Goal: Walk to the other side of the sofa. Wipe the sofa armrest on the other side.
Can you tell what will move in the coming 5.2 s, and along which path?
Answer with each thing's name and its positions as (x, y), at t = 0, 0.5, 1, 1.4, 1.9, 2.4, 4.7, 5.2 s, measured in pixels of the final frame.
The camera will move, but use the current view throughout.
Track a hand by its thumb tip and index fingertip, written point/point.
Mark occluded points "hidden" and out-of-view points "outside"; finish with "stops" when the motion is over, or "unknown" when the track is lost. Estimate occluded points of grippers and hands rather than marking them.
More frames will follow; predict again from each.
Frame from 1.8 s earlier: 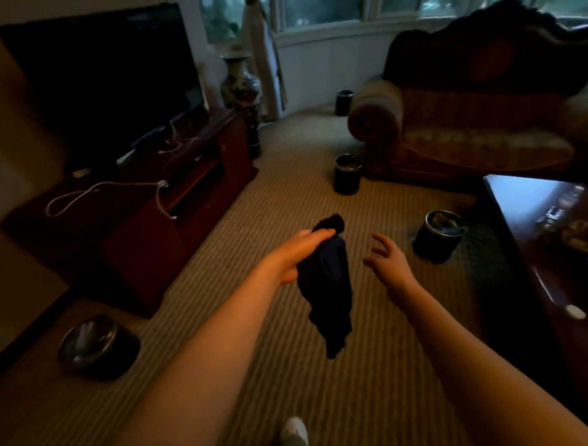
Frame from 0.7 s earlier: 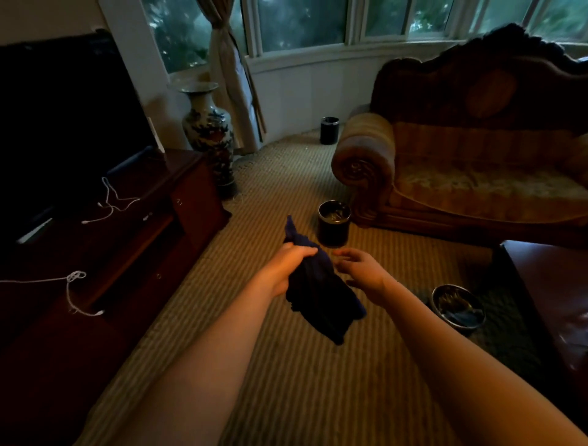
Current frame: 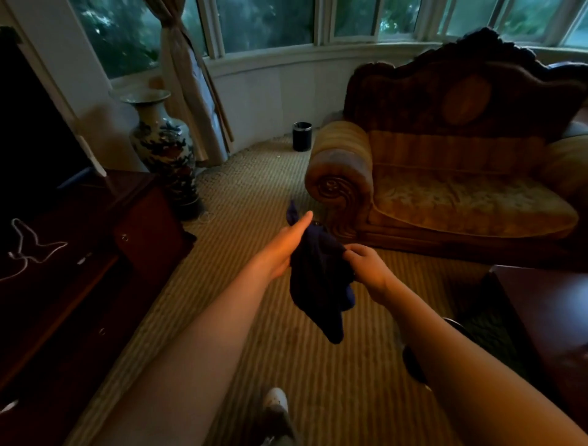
dark blue cloth: (322, 279) (297, 193) (257, 178) (268, 151) (254, 130) (241, 114) hidden hidden
left hand: (313, 215)/(323, 230) (269, 181)/(263, 162) (249, 155)/(244, 151) (259, 139)/(257, 140) (245, 123)/(244, 124) (245, 98)/(246, 101) (320, 67)/(323, 69) (337, 60)/(340, 61)
right hand: (343, 255)/(331, 253) (294, 163)/(291, 168) (256, 157)/(267, 155) (278, 144)/(282, 144) (275, 120)/(274, 121) (261, 111)/(253, 119) unknown

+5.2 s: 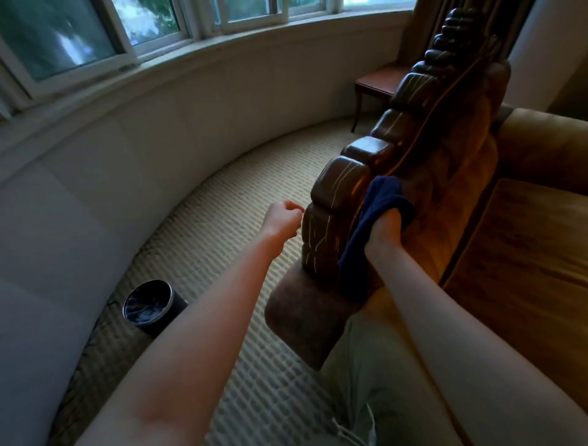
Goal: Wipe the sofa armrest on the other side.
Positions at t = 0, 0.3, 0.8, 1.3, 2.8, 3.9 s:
dark blue cloth: hidden hidden (341, 177) (336, 178) (355, 150) (335, 168)
left hand: (297, 214)/(306, 211) (295, 193)/(301, 192) (307, 172)/(313, 171) (283, 184)/(293, 181) (326, 150)/(327, 155) (322, 158)/(322, 155)

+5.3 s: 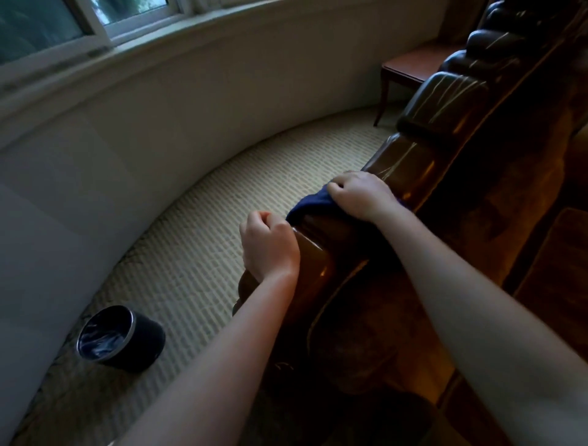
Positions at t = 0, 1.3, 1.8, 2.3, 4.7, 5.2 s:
dark blue cloth: (317, 206) (298, 258) (284, 286) (270, 313) hidden (252, 354)
left hand: (266, 217)/(276, 217) (193, 309)/(204, 312) (201, 348)/(212, 342) (234, 310)/(247, 300) unknown
right hand: (326, 183)/(329, 191) (227, 298)/(240, 278) unknown

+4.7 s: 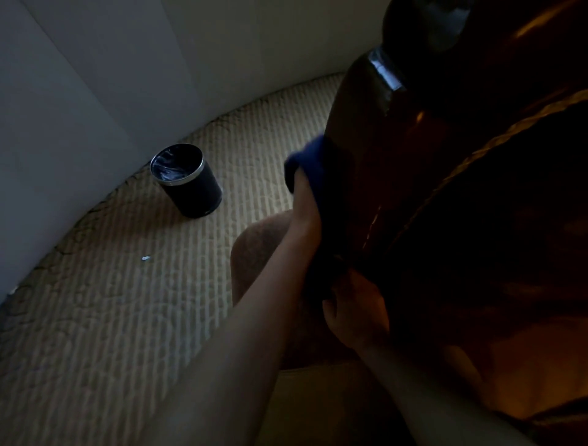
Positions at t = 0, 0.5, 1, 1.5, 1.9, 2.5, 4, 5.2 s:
dark blue cloth: hidden (311, 212) (321, 216) (335, 236) (363, 156) (376, 179) (321, 246) (324, 109)
right hand: (326, 301)/(331, 281) (323, 301)/(328, 284) (346, 255)/(349, 230) (368, 267)/(376, 239) (428, 187)/(441, 157) (406, 220)/(418, 205) (346, 279)/(359, 266) (296, 173)/(304, 146)

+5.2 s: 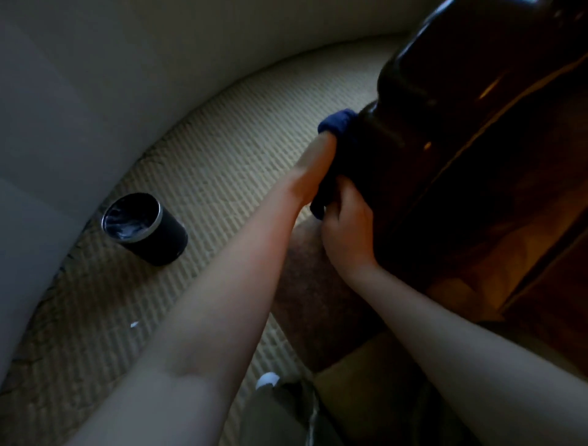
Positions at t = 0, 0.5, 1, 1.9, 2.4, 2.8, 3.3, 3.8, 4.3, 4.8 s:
dark blue cloth: (338, 152) (315, 210) (341, 135) (335, 167) (333, 193) (357, 129) (454, 21) (512, 10) (466, 12) (484, 12)
left hand: (341, 131)/(351, 141) (329, 191)/(332, 205) (347, 128)/(351, 129) (312, 175)/(336, 179) (293, 167)/(306, 177) (331, 104)/(343, 117) outside outside outside outside
right hand: (332, 203)/(327, 181) (310, 236)/(306, 229) (337, 158)/(342, 153) (333, 169)/(358, 143) (324, 215)/(334, 185) (343, 142)/(366, 115) (437, 19)/outside (486, 27)/outside (422, 36)/outside outside

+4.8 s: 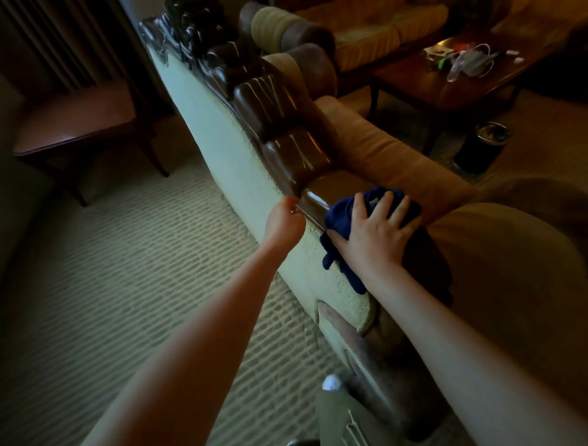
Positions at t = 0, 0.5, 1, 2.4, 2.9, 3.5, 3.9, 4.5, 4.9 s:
dark blue cloth: (349, 230) (312, 197) (309, 179) (278, 156) (289, 151) (300, 160) (287, 173) (295, 190) (286, 174)
left hand: (292, 212)/(296, 196) (269, 136)/(273, 136) (263, 132)/(266, 134) (284, 78)/(289, 79) (275, 93)/(278, 96) (274, 93)/(274, 94) (271, 88)/(276, 92) (269, 84)/(277, 94) (264, 81)/(278, 93)
right hand: (326, 231)/(361, 191) (312, 154)/(332, 162) (317, 142)/(330, 162) (294, 125)/(314, 128) (316, 114)/(319, 130) (328, 127)/(331, 144) (292, 165)/(311, 163) (290, 182)/(308, 188) (283, 176)/(294, 173)

